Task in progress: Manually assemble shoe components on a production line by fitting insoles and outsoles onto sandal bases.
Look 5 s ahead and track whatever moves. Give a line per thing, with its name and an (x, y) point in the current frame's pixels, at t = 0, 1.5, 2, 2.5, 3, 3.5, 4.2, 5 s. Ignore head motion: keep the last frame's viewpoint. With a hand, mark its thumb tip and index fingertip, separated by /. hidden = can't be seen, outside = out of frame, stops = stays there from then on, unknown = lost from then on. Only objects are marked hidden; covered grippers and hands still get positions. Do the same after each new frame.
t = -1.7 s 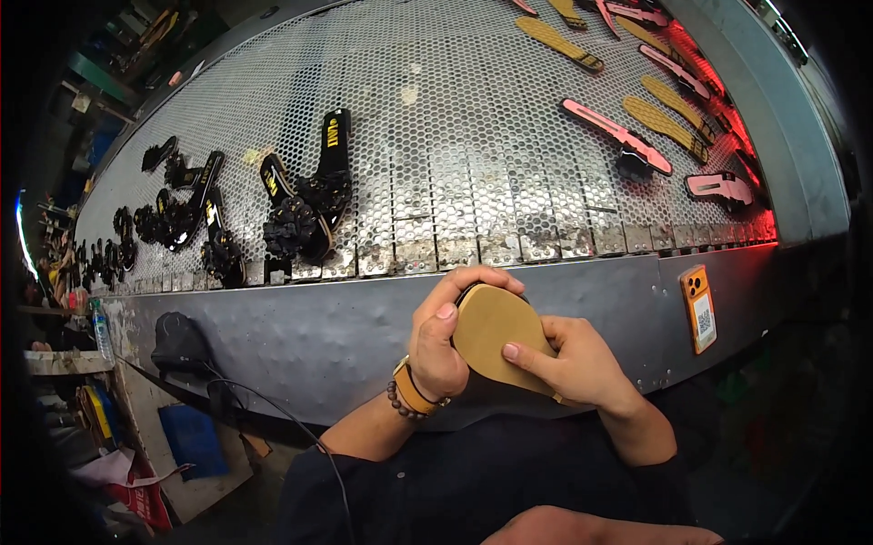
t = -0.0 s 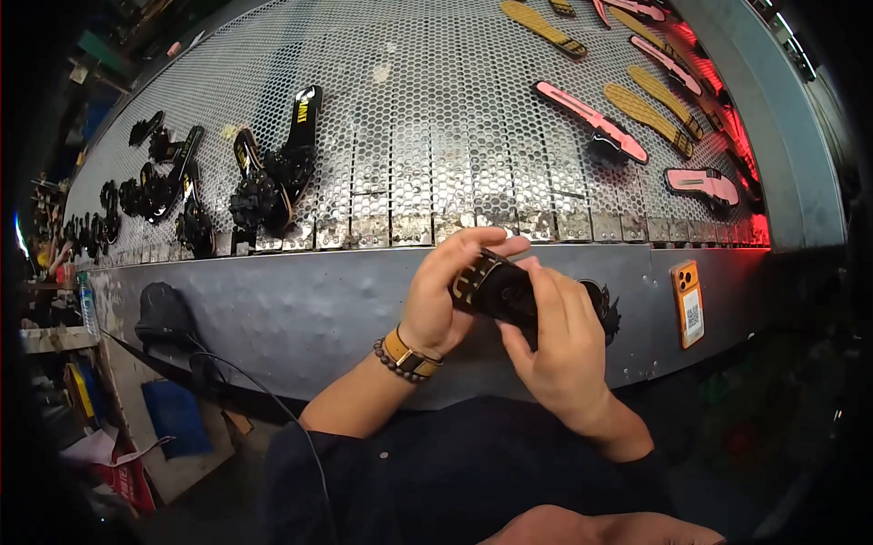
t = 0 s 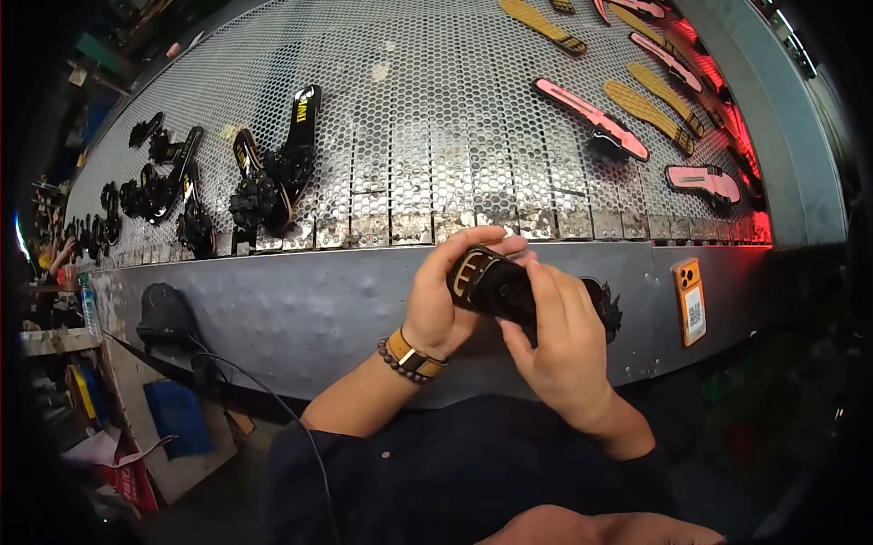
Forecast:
black sandal with flower ornament: (525, 293) (533, 330) (546, 307) (526, 307) (575, 288) (490, 144) stops
tan rubber outsole: hidden (562, 314) (556, 295) (540, 285) hidden hidden hidden hidden
blue sandal with white strap patch: hidden (425, 130) (425, 130) (425, 130) (425, 130) (409, 122) (615, 296) (653, 283)
left hand: (471, 246)/(505, 234) (531, 358)/(544, 310) (523, 305)/(487, 202) (560, 302)/(519, 216) (581, 295)/(574, 296) (419, 146)/(403, 96) (573, 317)/(587, 272) (638, 336)/(614, 249)
right hand: (511, 323)/(531, 264) (581, 337)/(589, 297) (578, 324)/(580, 304) (555, 326)/(572, 290) (594, 283)/(564, 304) (507, 194)/(532, 164) (664, 253)/(615, 282) (696, 258)/(656, 280)

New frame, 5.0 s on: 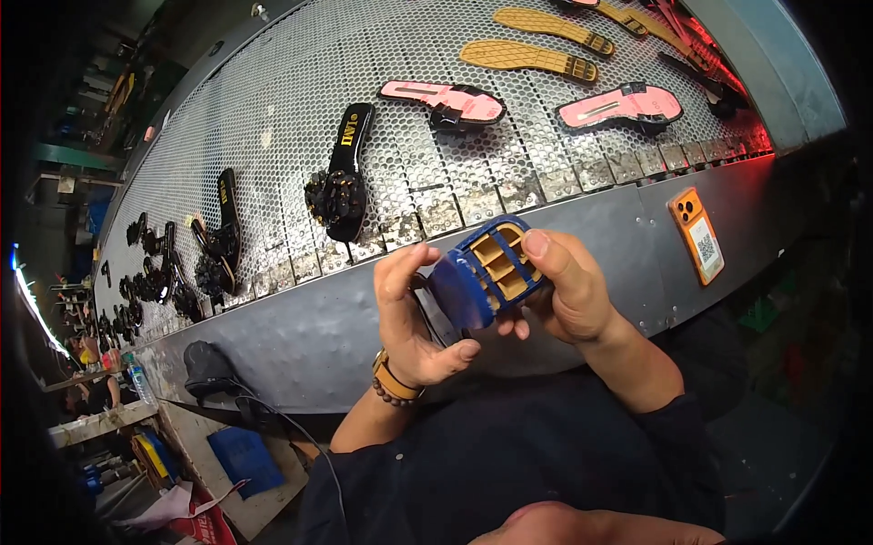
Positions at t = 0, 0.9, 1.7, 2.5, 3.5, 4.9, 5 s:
blue sandal with white strap patch: (477, 277) (479, 294) (555, 269) (582, 278) (602, 276) (599, 289) (600, 288)
left hand: (480, 339)/(423, 250) (468, 377)/(417, 267) (540, 303)/(526, 273) (570, 304)/(532, 208) (574, 288)/(563, 213) (584, 292)/(566, 262) (594, 293)/(576, 262)
right hand: (530, 231)/(485, 271) (558, 224)/(530, 272) (563, 238)/(541, 203) (573, 302)/(598, 224) (588, 308)/(617, 239) (620, 303)/(623, 271) (619, 305)/(624, 273)

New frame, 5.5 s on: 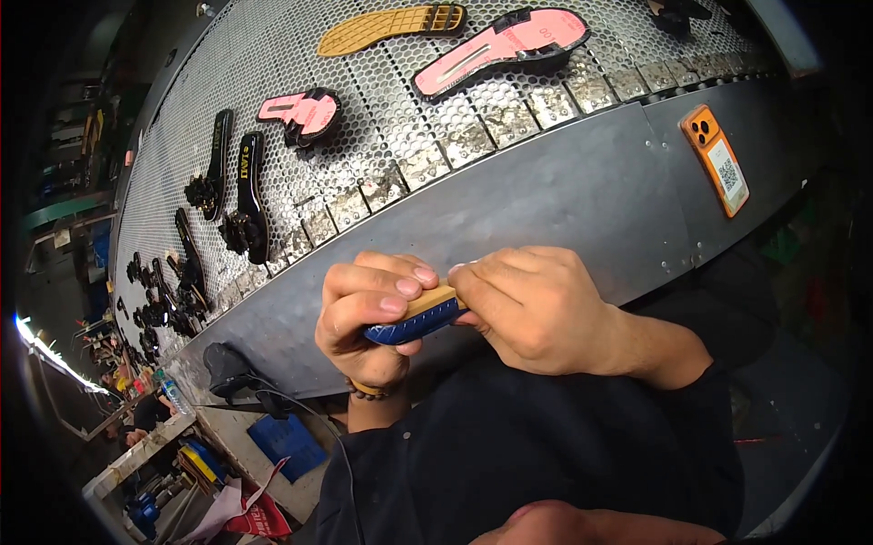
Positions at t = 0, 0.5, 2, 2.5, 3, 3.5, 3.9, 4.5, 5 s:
blue sandal with white strap patch: (434, 311) (460, 304) (557, 260) (729, 173) (737, 125) (790, 110) (804, 116) stops
black sandal base with pink underside: (300, 113) (300, 113) (300, 113) (300, 113) (300, 113) (300, 113) (347, 197) (525, 296) (528, 278)
tan rubber outsole: (390, 27) (390, 27) (390, 27) (390, 27) (390, 27) (390, 27) (379, 26) (522, 165) (530, 160)
left hand: (426, 356)/(398, 303) (453, 382)/(412, 302) (522, 207)/(506, 171) (622, 380)/(611, 385) (413, 180)/(336, 137) (350, 141)/(321, 127) (266, 245)/(244, 227) (437, 303)/(429, 285) (441, 292)/(441, 289)
right hand: (469, 327)/(466, 279) (487, 332)/(493, 269) (528, 215)/(523, 177) (733, 117)/(734, 94) (711, 181)/(748, 118) (787, 145)/(802, 103) (414, 45)/(411, 26) (567, 193)/(547, 156) (588, 190)/(570, 154)

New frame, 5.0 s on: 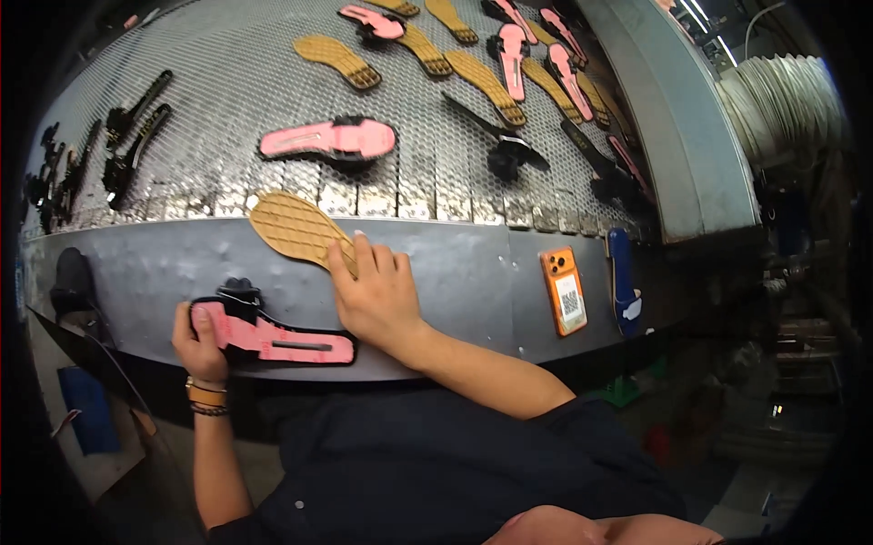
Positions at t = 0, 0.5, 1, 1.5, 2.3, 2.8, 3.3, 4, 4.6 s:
black sandal base with pink underside: (273, 335) (254, 285) (237, 202) (261, 190) (294, 172) (447, 193) (360, 231) (382, 238) (395, 259)
tan rubber outsole: (307, 236) (332, 240) (313, 252) (310, 254) (335, 232) hidden hidden (339, 211) (385, 262)
left hand: (200, 307)/(205, 308) (198, 247)/(220, 235) (222, 196)/(282, 185) (260, 225)/(307, 205) (250, 204)/(272, 186) (360, 302)/(356, 202) (312, 219)/(332, 193) (367, 231)/(362, 205) (307, 359)/(308, 282)
right hand: (346, 281)/(340, 244) (350, 274)/(361, 243) (335, 272)/(339, 269) (328, 272)/(346, 275) (437, 259)/(429, 230) (385, 272)/(390, 200) (365, 291)/(373, 228) (377, 282)/(389, 223) (412, 286)/(410, 258)

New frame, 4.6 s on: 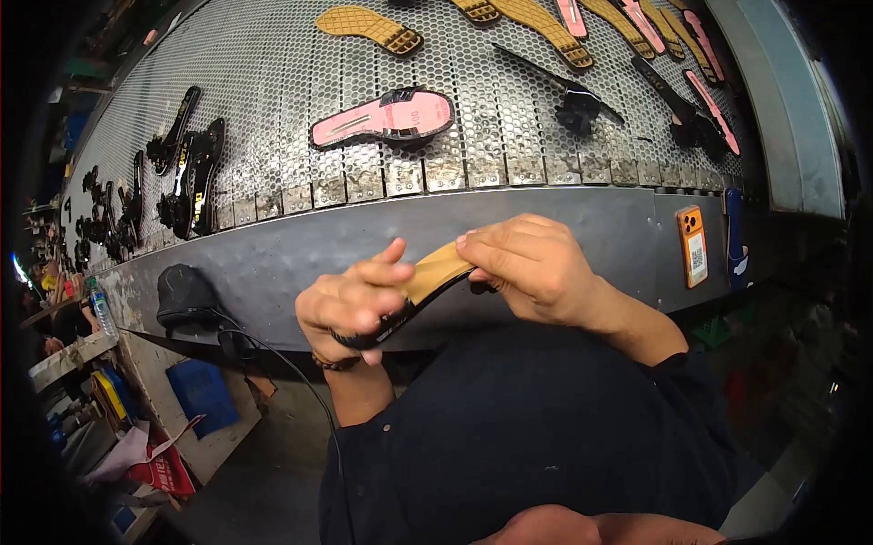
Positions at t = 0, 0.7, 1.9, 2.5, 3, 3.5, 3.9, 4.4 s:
black sandal base with pink underside: (426, 300) (274, 135) stops
black sandal base with pink underside: (382, 120) (382, 120) (407, 251) (448, 227) (478, 218) (557, 176) (568, 234) (537, 234)
tan rubber outsole: (368, 29) (374, 22) (482, 263) (479, 272) (493, 259) (557, 195) (511, 215) (530, 231)
left hand: (372, 366)/(362, 301) (278, 209)/(285, 200) (375, 226)/(414, 194) (408, 257)/(451, 218) (458, 228)/(463, 197) (459, 223)/(441, 187) (497, 239)/(481, 191) (446, 214)/(476, 187)
right hand: (475, 275)/(468, 251) (353, 78)/(372, 65) (493, 272)/(497, 267) (484, 279)/(495, 270) (499, 262)/(514, 255) (656, 190)/(653, 156) (527, 306)/(527, 240) (527, 268)/(536, 212)

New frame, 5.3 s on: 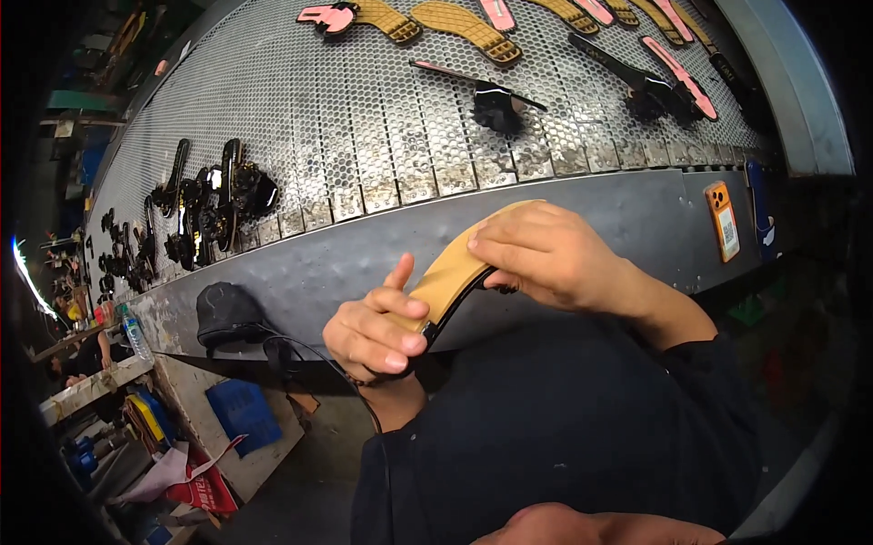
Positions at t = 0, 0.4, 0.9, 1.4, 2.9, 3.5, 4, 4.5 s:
black sandal base with pink underside: (457, 300) (447, 290) (292, 135) stops
black sandal base with pink underside: (327, 18) (327, 18) (327, 18) (315, 23) (514, 211) (539, 201) (599, 156) (585, 208)
tan rubber outsole: (386, 19) (386, 19) (386, 19) (369, 12) (547, 257) (570, 245) (632, 173) (581, 184)
left hand: (389, 359)/(395, 362) (404, 342)/(377, 270) (271, 193)/(265, 193) (335, 17)/(324, 22) (475, 239)/(521, 202) (543, 208)/(538, 177) (525, 206)/(522, 180) (512, 203)/(512, 166)
right hand: (495, 280)/(477, 245) (491, 276)/(486, 253) (326, 127)/(359, 130) (378, 28)/(393, 16) (550, 264)/(551, 262) (568, 252)/(562, 245) (707, 155)/(703, 125) (590, 312)/(576, 259)

